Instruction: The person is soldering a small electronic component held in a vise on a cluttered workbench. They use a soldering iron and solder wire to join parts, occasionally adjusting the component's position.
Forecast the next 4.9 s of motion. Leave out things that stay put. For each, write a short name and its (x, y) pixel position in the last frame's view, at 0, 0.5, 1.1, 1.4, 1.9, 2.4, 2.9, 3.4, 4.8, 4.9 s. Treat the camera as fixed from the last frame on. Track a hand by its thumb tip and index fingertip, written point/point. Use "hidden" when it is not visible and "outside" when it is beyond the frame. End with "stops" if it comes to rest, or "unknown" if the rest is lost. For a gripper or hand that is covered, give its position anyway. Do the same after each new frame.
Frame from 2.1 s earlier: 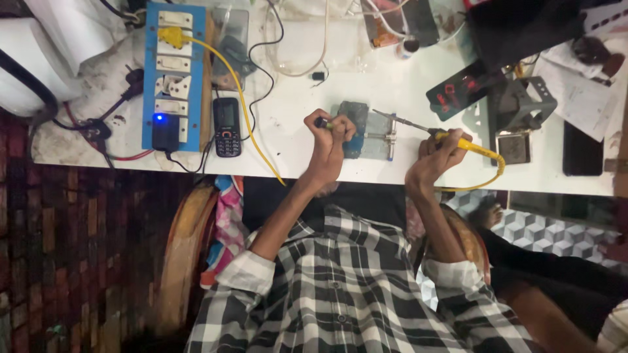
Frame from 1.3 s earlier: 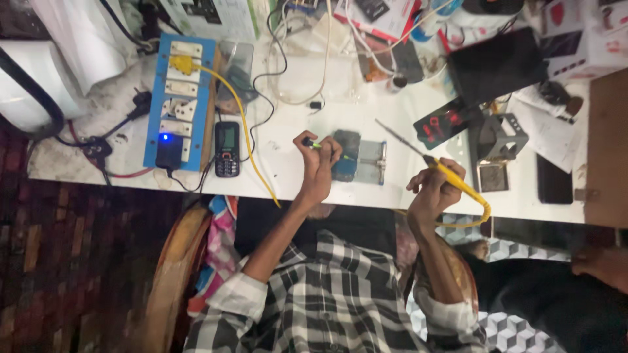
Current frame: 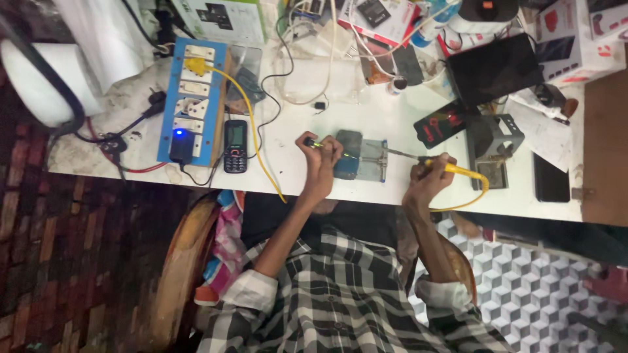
yellow soldering iron: (432, 162) (417, 176) (400, 186) (396, 191) (392, 196) (398, 193) (400, 192) stops
green and black screwdriver: (327, 150) (314, 162) (299, 175) (298, 180) (287, 188) (311, 190) (317, 190) (302, 182) (311, 181) (311, 183)
left hand: (331, 141)/(323, 139) (315, 154)/(308, 150) (303, 167)/(294, 168) (301, 174)/(294, 174) (284, 181)/(279, 176) (309, 185)/(307, 180) (317, 183)/(315, 176) (298, 173)/(295, 166) (315, 178)/(308, 174) (316, 180)/(309, 179)
right hand: (449, 154)/(441, 159) (429, 171)/(427, 169) (410, 179)/(405, 186) (405, 184)/(402, 191) (398, 189)/(395, 195) (407, 188)/(402, 192) (408, 188)/(405, 190) (414, 188)/(409, 192) (411, 182)/(408, 188) (410, 183)/(407, 188)

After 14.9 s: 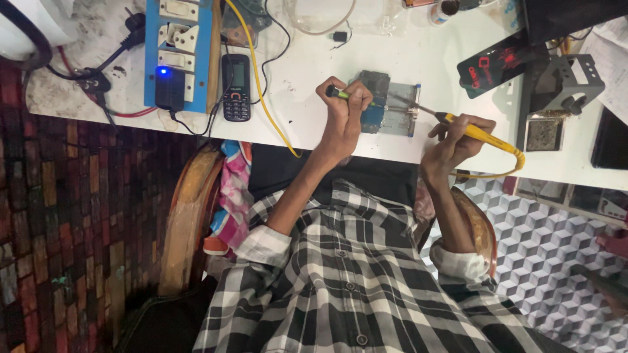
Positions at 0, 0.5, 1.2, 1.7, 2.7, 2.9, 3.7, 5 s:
yellow soldering iron: (453, 121) (464, 121) (460, 115) (462, 119) (460, 120) (460, 121) (453, 119) (490, 93)
right hand: (466, 118)/(464, 119) (480, 117)/(475, 119) (472, 112)/(468, 114) (474, 114)/(470, 118) (473, 114)/(470, 117) (470, 117)/(467, 121) (460, 111)/(458, 116) (498, 103)/(497, 96)

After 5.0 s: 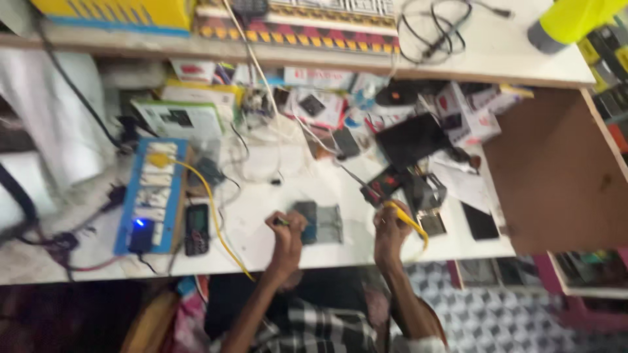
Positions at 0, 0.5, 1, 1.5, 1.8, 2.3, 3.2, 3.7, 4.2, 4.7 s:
yellow soldering iron: (386, 201) (380, 210) (373, 215) (373, 212) (381, 206) (377, 205) (385, 213) (385, 215) (389, 213) (394, 215)
green and black screwdriver: (287, 224) hidden hidden hidden (251, 274) (299, 212) (295, 218) (292, 221) (293, 216) (293, 212)
left hand: (296, 218)/(288, 221) (313, 321)/(315, 319) (268, 286)/(269, 278) outside (256, 270)/(267, 251) (289, 204)/(292, 197) (289, 213)/(293, 208) (291, 214)/(291, 210) (294, 212)/(296, 208) (294, 208)/(298, 207)
right hand: (392, 206)/(391, 202) (385, 211)/(378, 205) (378, 215)/(371, 211) (378, 203)/(373, 208) (385, 206)/(381, 203) (384, 206)/(378, 201) (399, 211)/(387, 214) (396, 211)/(385, 214) (405, 209)/(392, 212) (405, 207)/(396, 213)

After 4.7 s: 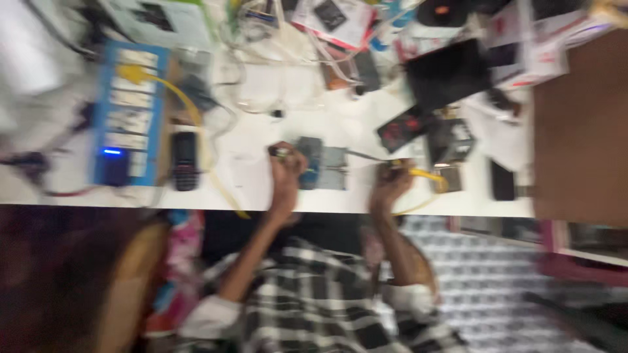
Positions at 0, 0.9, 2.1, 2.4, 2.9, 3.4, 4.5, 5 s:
yellow soldering iron: (400, 169) (384, 160) (383, 169) (383, 171) (380, 172) (383, 174) (392, 168) (391, 169)
right hand: (414, 161)/(403, 166) (390, 155)/(386, 159) (392, 164)/(391, 168) (393, 164)/(391, 169) (389, 165)/(388, 170) (393, 168)/(391, 173) (399, 171)/(400, 166) (399, 167)/(395, 168)

